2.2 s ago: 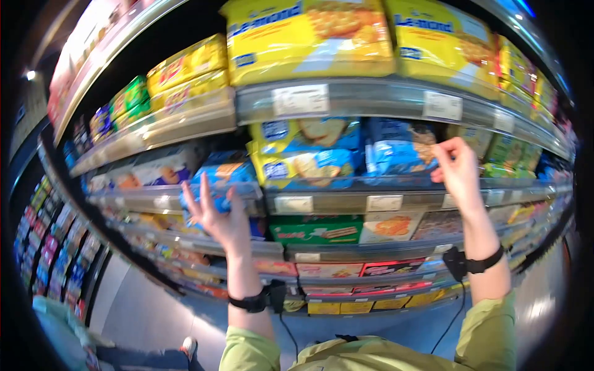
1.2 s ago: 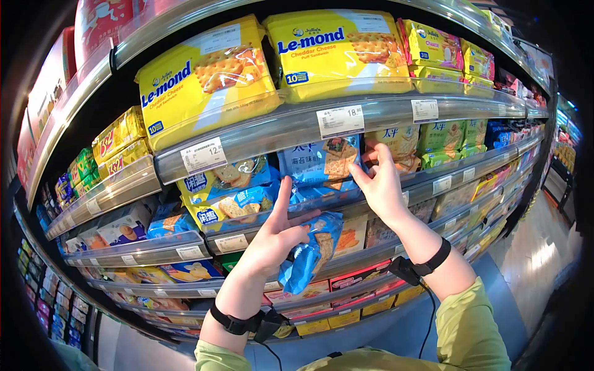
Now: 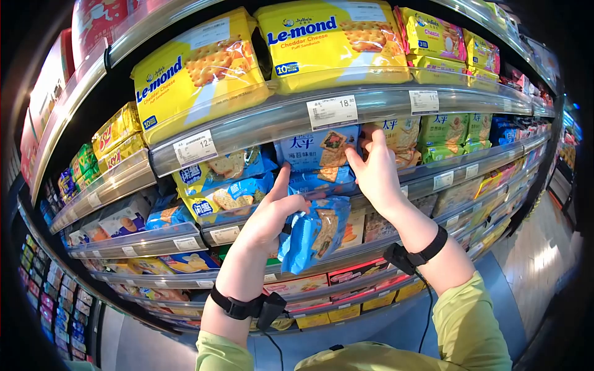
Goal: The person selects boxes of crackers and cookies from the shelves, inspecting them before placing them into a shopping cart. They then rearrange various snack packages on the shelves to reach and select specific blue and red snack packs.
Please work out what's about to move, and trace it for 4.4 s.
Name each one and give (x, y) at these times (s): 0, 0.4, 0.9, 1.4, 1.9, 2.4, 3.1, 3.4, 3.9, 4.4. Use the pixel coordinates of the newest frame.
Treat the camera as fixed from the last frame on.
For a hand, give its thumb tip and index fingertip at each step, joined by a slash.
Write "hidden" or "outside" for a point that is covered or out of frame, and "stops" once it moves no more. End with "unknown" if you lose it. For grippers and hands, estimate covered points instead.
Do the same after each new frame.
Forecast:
blue seaweed cracker pack: (316, 234) (308, 246) (302, 248) (306, 245) (309, 244) (308, 241) (272, 295) hidden hidden hidden
blue seaweed cracker pack: (317, 150) (317, 151) (318, 151) (313, 151) (301, 152) (308, 151) (312, 285) (315, 297) (308, 295) (304, 298)
left hand: (305, 207)/(287, 166) (293, 230)/(281, 178) (283, 241)/(283, 183) (288, 235)/(288, 179) (300, 223)/(291, 180) (296, 228)/(292, 177) (258, 262)/(298, 256) (286, 293)/(305, 272) (266, 291)/(289, 277) (263, 296)/(287, 282)
right hand: (346, 151)/(362, 139) (345, 152)/(367, 131) (347, 150)/(367, 125) (350, 137)/(351, 127) (306, 143)/(317, 129) (318, 133)/(325, 122) (321, 269)/(319, 255) (312, 279)/(320, 270) (313, 162)/(305, 142) (308, 181)/(305, 145)

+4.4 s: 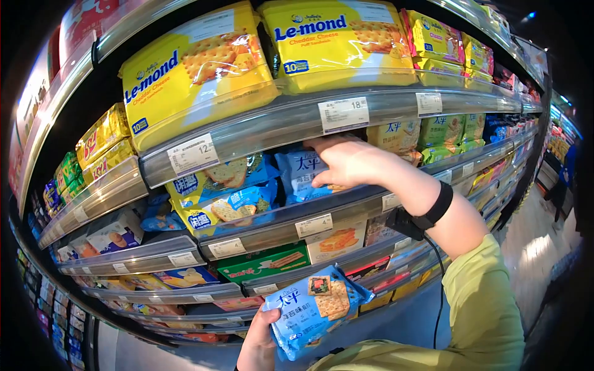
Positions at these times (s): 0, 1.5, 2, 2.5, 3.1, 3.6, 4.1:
blue seaweed cracker pack: hidden hidden hidden hidden (322, 268) (317, 245) (319, 244)
blue seaweed cracker pack: (314, 308) (340, 294) (333, 290) (347, 272) (341, 154) (313, 157) (310, 158)
blue seaweed cracker pack: (311, 173) (322, 167) (310, 154) (316, 147) hidden hidden hidden
left hand: (274, 311)/(294, 293) (306, 291)/(315, 273) (291, 289)/(307, 271) (307, 256)/(325, 244) (305, 248)/(288, 193) (311, 211)/(280, 180) (315, 201)/(298, 175)
right hand: (314, 187)/(308, 149) (334, 177)/(326, 156) (310, 171)/(314, 157) (378, 262)/(367, 235) (366, 174)/(376, 141) (342, 146)/(349, 120) (327, 142)/(334, 133)

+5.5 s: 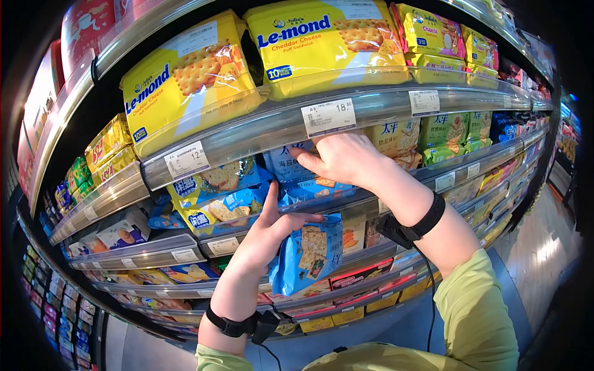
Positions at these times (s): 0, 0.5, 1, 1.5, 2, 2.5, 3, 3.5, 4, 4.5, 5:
blue seaweed cracker pack: (307, 252) (306, 257) (308, 265) (311, 279) (272, 299) (160, 294) (142, 298) (139, 293) (138, 294) (131, 275) (143, 281)
blue seaweed cracker pack: (165, 214) (165, 214) (165, 214) (165, 214) (165, 214) (165, 214) (161, 213) (162, 215) (159, 225) (166, 230) (166, 230)
left hand: (300, 216)/(278, 188) (299, 223)/(274, 190) (297, 238)/(284, 191) (294, 259)/(284, 208) (210, 296)/(225, 264) (145, 302)/(145, 282) (126, 301)/(129, 284) (125, 296)/(129, 279) (123, 297)/(128, 280) (117, 278)/(120, 261) (150, 297)/(134, 257)
right hand: (293, 154)/(301, 135) (314, 171)/(315, 136) (336, 197)/(325, 176) (335, 225)/(329, 209) (303, 291)/(286, 264) (180, 290)/(177, 262) (166, 231)/(165, 195) (144, 212)/(155, 203) (156, 232)/(155, 215) (121, 255)/(133, 238) (128, 286)/(132, 249)

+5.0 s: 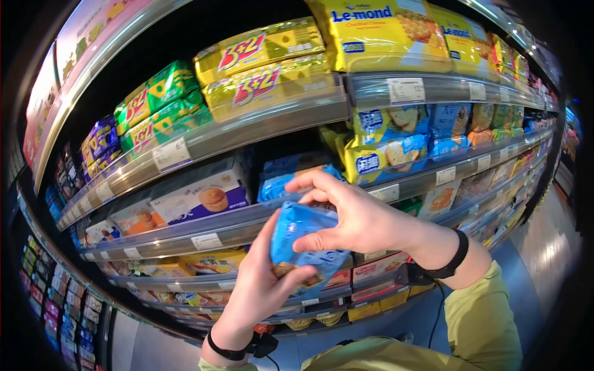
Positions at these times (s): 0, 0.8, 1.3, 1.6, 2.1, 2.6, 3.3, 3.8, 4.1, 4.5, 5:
blue seaweed cracker pack: (308, 246) (282, 190) (279, 158) (296, 154) (298, 150) (296, 149) (308, 146) (308, 146) (308, 146) hidden hidden
left hand: (313, 271)/(278, 214) (241, 213)/(229, 198) (250, 169)/(234, 162) (273, 160)/(253, 146) (275, 163)/(250, 148) (276, 167)/(244, 145) (337, 279)/(336, 277) (448, 279)/(447, 271) (510, 266)/(509, 257) (529, 246)/(527, 241) (540, 190)/(539, 185)
right hand: (300, 254)/(292, 196) (328, 172)/(335, 154) (325, 164)/(317, 143) (331, 173)/(328, 147) (324, 199)/(331, 160) (322, 218)/(323, 177) (431, 268)/(429, 259) (507, 274)/(505, 268) (540, 272)/(540, 268) (547, 270)/(546, 267) (554, 210)/(553, 208)

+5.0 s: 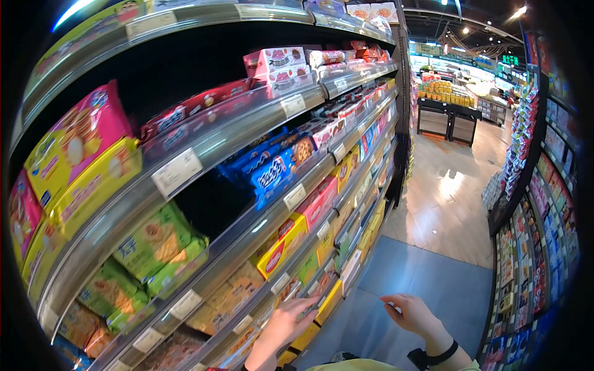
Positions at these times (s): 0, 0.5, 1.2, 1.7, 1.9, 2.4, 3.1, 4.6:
left hand: (316, 313)/(316, 299) (304, 237)/(302, 229) (228, 163)/(220, 175) (232, 166)/(222, 175) (233, 160)/(221, 165) (237, 152)/(223, 154) (249, 156)/(229, 156) (255, 159)/(228, 154)
right hand: (388, 308)/(384, 303) (347, 185)/(339, 180) (294, 126)/(293, 131) (288, 130)/(288, 136) (288, 125)/(281, 128) (305, 116)/(295, 114) (309, 120)/(301, 116) (302, 123)/(301, 123)

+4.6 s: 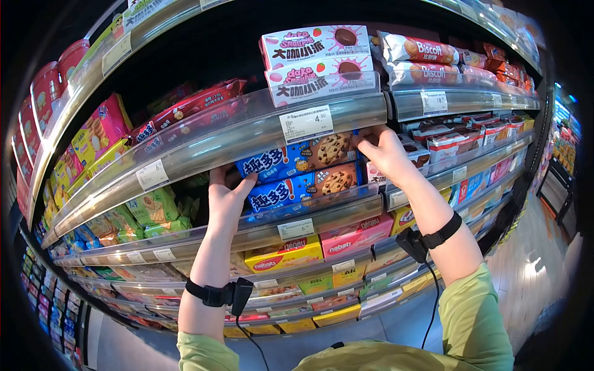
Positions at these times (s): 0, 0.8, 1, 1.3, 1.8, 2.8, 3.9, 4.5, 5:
blue chocolate chip cookie pack: (297, 157) (302, 156) (302, 156) (302, 156) (302, 156) (302, 156) (305, 157) (281, 160) (282, 158)
white and pink chocolate pie box: hidden (384, 142) (384, 142) (386, 139) (387, 137) (405, 139) (402, 138) (397, 140) (397, 140)
left hand: (253, 174)/(234, 156) (397, 195)/(401, 173) (412, 162)/(404, 145) (401, 152)/(386, 152) (408, 166)/(404, 151) (397, 184)/(396, 171) (295, 178)/(288, 166) (261, 156)/(250, 155) (244, 150)/(237, 139)
right hand: (354, 141)/(358, 140) (412, 143)/(404, 137) (403, 140)/(393, 138) (398, 137)/(390, 132) (407, 147)/(393, 136) (425, 140)/(408, 128) (424, 160)/(410, 131) (316, 157)/(319, 155) (304, 144)/(308, 132)

